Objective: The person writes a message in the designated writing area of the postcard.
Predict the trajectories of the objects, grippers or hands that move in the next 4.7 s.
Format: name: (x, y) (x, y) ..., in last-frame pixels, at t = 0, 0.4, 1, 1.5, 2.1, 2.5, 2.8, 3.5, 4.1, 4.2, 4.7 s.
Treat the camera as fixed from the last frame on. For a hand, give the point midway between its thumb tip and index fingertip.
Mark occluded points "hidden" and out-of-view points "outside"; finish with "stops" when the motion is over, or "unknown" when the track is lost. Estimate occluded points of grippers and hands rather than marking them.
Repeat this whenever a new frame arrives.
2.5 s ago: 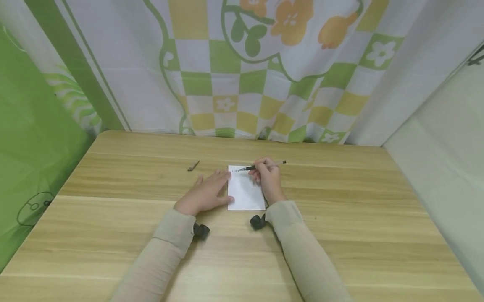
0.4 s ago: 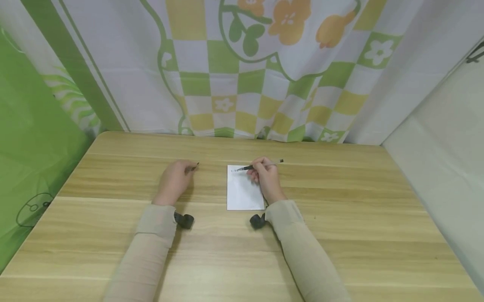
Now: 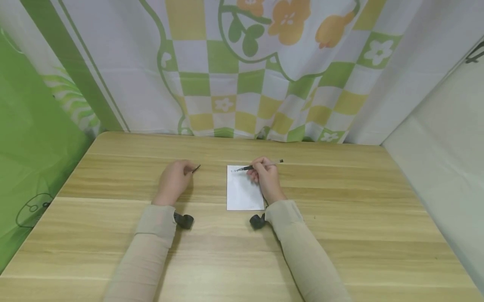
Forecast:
black pen cap: (196, 169) (196, 171) (207, 171) (217, 172) (224, 173) (227, 175) (228, 175) (232, 176) (233, 175) stops
left hand: (196, 170) (197, 171) (207, 172) (218, 174) (224, 175) (227, 175) (229, 176) (231, 177) (232, 174) stops

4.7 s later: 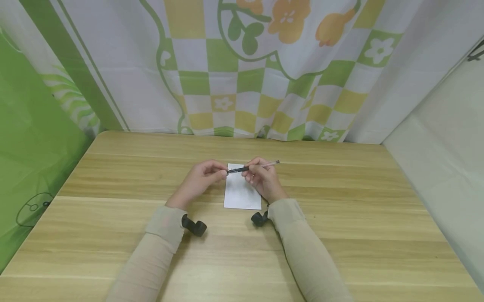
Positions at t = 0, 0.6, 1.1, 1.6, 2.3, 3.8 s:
pen with black grip: (256, 167) (255, 167) (255, 166) (250, 169) (244, 175) (267, 175)
black pen cap: (234, 171) (233, 171) (233, 169) (227, 164) (223, 163) (251, 159)
left hand: (231, 171) (231, 171) (230, 169) (224, 163) stops
right hand: (252, 167) (251, 168) (250, 167) (245, 168) (244, 169) (266, 173)

